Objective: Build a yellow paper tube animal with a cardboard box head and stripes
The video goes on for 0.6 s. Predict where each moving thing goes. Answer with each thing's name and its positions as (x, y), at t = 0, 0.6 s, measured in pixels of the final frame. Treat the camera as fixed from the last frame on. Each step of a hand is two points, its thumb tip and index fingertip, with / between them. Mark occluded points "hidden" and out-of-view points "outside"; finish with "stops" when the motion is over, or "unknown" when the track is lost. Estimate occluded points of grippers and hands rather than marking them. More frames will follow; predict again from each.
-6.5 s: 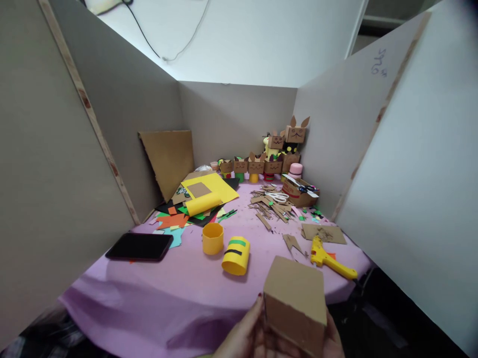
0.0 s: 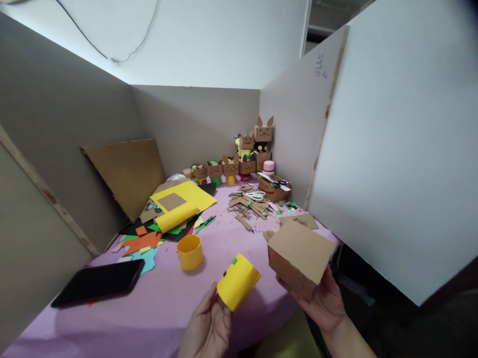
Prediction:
striped yellow paper tube: (238, 281) (232, 268)
left hand: (220, 289)/(230, 278) (222, 271)/(224, 263)

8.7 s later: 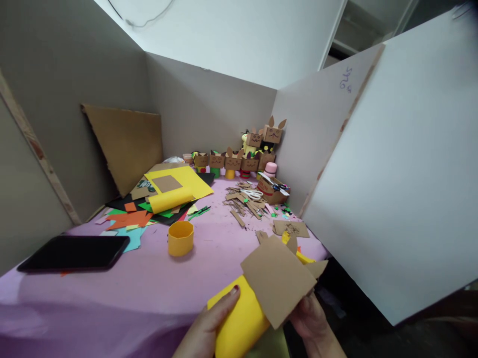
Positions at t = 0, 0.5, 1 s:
cardboard box head: (278, 278) (279, 261) (285, 256)
striped yellow paper tube: hidden (249, 294) (264, 260)
right hand: (299, 305)/(288, 262) (297, 271)/(289, 260) (289, 253)/(265, 256)

